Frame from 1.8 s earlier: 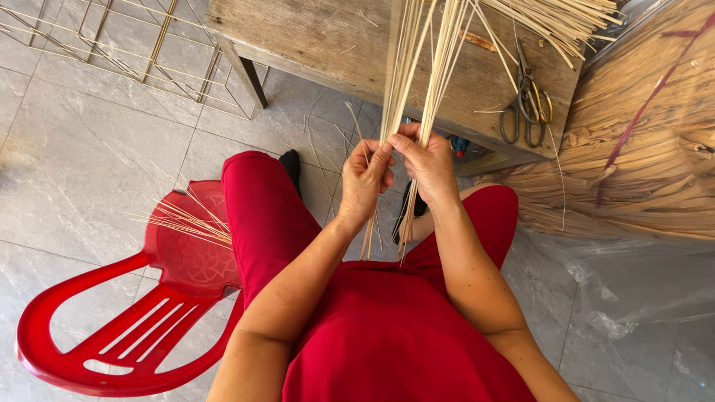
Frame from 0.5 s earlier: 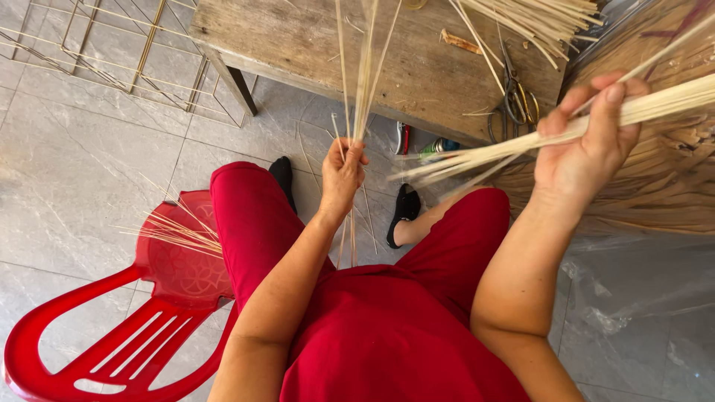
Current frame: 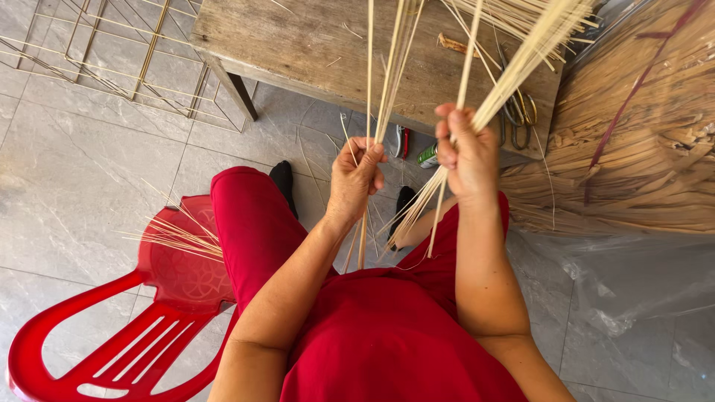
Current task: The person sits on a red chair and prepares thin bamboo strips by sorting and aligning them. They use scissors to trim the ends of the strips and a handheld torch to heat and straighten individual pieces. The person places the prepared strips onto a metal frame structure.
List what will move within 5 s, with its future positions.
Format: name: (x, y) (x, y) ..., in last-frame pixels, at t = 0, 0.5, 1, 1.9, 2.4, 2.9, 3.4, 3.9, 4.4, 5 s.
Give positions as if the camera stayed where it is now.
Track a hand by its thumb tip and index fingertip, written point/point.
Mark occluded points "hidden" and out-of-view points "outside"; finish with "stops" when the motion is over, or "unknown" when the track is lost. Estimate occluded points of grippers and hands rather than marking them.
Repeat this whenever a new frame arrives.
bundle of thin bamboo strips: (486, 112) (453, 115) (569, 121) (544, 116) (452, 107) (599, 106) (462, 101) (547, 95) (456, 103) (500, 38)
left hand: (375, 146)/(376, 149) (390, 151)/(391, 157) (356, 141)/(356, 148) (364, 146)/(369, 155) (390, 149)/(405, 159) (331, 143)/(344, 143) (390, 145)/(412, 159) (364, 140)/(383, 145) (402, 146)/(423, 148) (370, 119)/(359, 92)
right hand: (456, 113)/(441, 118) (418, 120)/(416, 128) (611, 84)/(583, 94) (559, 86)/(546, 91) (422, 115)/(416, 113) (606, 81)/(597, 81) (427, 109)/(419, 101) (539, 72)/(512, 89) (426, 108)/(416, 111) outside

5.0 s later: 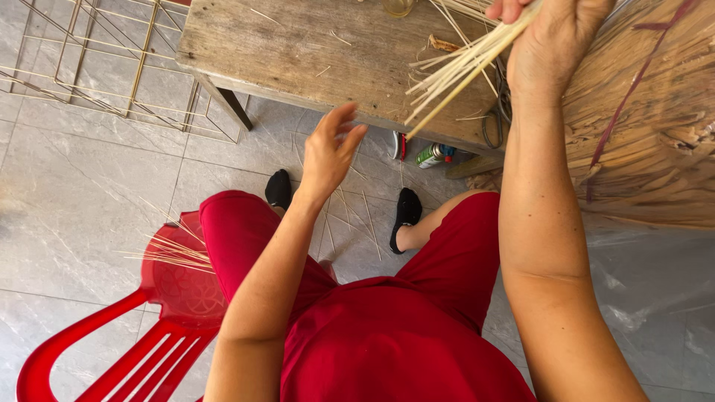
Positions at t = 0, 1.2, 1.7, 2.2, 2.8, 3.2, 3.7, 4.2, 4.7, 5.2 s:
bundle of thin bamboo strips: (492, 45) hidden outside (367, 44) (319, 85) (265, 98) (258, 142) (292, 167) (323, 171) (340, 169)
dark gray metal scissors: (495, 117) (495, 117) (495, 117) (495, 117) (503, 94) (502, 95) (500, 117) (514, 145) (454, 181) (437, 169)
left hand: (363, 130)/(350, 103) outside (444, 3)/outside (365, 2)/(391, 15) (328, 101)/(346, 96) (275, 120)/(298, 112) (253, 183)/(269, 162) (282, 212)/(303, 204) (293, 234)/(306, 222) (298, 240)/(311, 229)

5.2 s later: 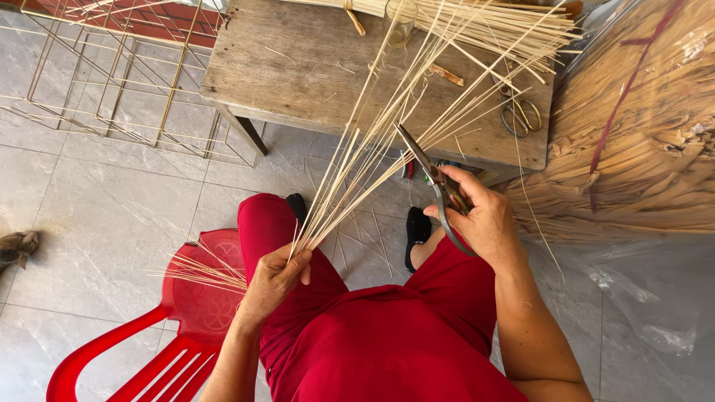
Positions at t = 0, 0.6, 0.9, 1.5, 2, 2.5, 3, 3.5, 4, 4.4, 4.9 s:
bundle of thin bamboo strips: (346, 184) (344, 181) (355, 188) (343, 184) (349, 188) (347, 182) (354, 183) (363, 183) (363, 181) (359, 183) (358, 187)
dark gray metal scissors: (436, 181) (456, 185) (447, 186) (473, 173) (461, 169) (488, 167) (465, 161) (464, 158) (486, 157) (523, 134) (459, 147)
right hand: (425, 210)/(443, 168) (441, 216)/(456, 176) (430, 210)/(443, 174) (447, 206)/(462, 167) (444, 203)/(461, 160) (470, 200)/(490, 158) (450, 196)/(465, 156) (450, 190)/(464, 150) (464, 194)/(475, 156) (481, 168)/(501, 132) (449, 171)/(458, 142)

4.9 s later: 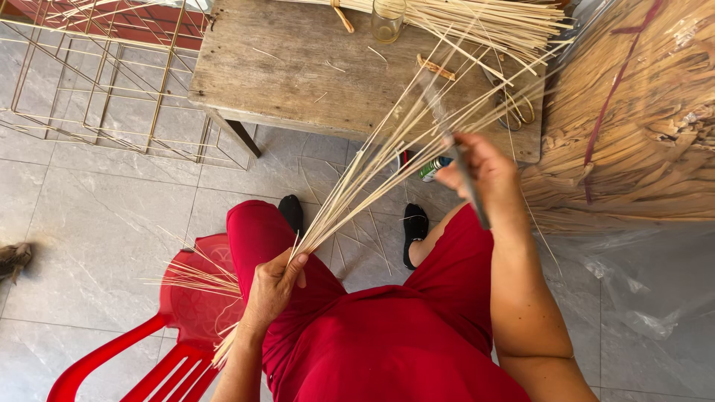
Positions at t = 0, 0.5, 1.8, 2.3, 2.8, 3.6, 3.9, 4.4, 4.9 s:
bundle of thin bamboo strips: (352, 188) (345, 185) (304, 180) (309, 175) (239, 182) (299, 108) (388, 45) (405, 22) (291, 74)
dark gray metal scissors: (451, 145) (433, 180) (524, 112) (540, 108) (476, 139) (450, 115) stops
left hand: (304, 254)/(312, 247) (300, 254)/(316, 252) (260, 259)/(279, 259) (257, 264)/(274, 263) (245, 226)/(263, 221) (307, 112)/(321, 98) (399, 63)/(396, 39) (350, 95)/(348, 83) (321, 113)/(331, 105)
right hand: (442, 169)/(450, 139) (437, 190)/(438, 166) (506, 129)/(507, 106) (519, 127)/(522, 107) (463, 145)/(470, 129) (375, 170)/(372, 140) (347, 110)/(341, 95) (374, 40)/(363, 44) (352, 174)/(362, 182)

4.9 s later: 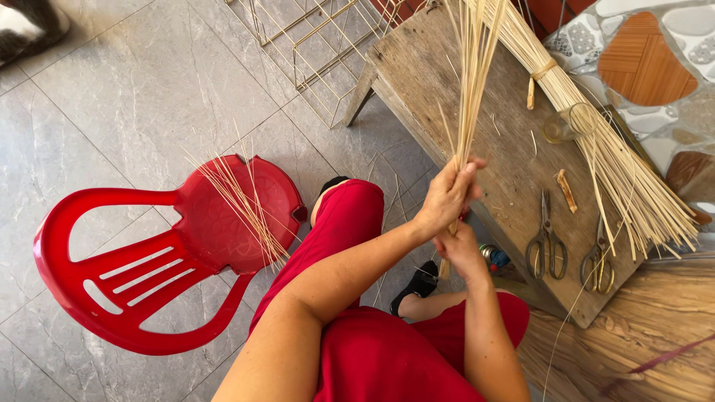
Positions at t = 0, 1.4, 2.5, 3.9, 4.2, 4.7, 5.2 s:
bundle of thin bamboo strips: (469, 112) (525, 227) (496, 205) (461, 210) (453, 207) (450, 216) (425, 196)
left hand: (474, 167)/(484, 166) (485, 262)/(495, 259) (452, 242)/(453, 247) (378, 242)/(385, 245) (369, 249)/(373, 252) (370, 254)/(377, 255) (347, 241)/(354, 244)
right hand: (437, 223)/(437, 234) (516, 238)/(535, 235) (713, 342)/(698, 342) (611, 282)/(607, 240) (596, 262)/(583, 246) (580, 265)/(603, 254) (698, 318)/(670, 319)

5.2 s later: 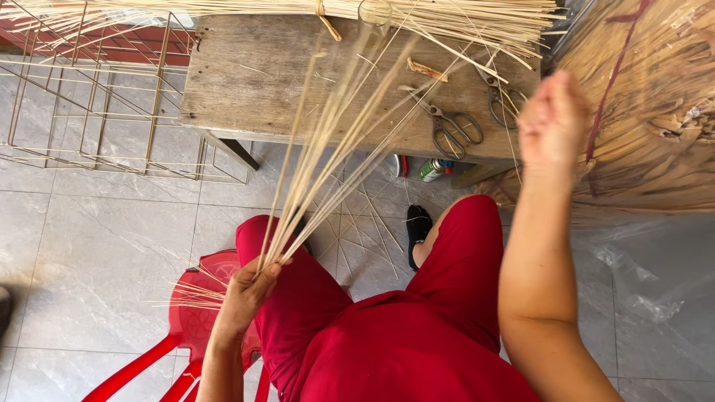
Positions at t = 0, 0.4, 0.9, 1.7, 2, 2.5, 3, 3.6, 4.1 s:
bundle of thin bamboo strips: (307, 179) (274, 175) (277, 183) (302, 189) (249, 185) (232, 86) (287, 93) (310, 107) (333, 100)
left hand: (278, 266)/(290, 261) (259, 258)/(273, 255) (266, 272)/(279, 270) (275, 280)/(288, 278) (242, 252)/(265, 258) (262, 102)/(281, 106) (303, 97)/(313, 99) (300, 90)/(309, 92) (344, 97)/(350, 93)
right hand: (564, 77)/(548, 98) (424, 238)/(416, 227) (421, 136)/(411, 122) (412, 120)/(400, 116) (377, 153)/(362, 145) (332, 176)/(322, 171) (384, 161)/(376, 165) (457, 218)/(448, 213) (404, 138)/(404, 125)

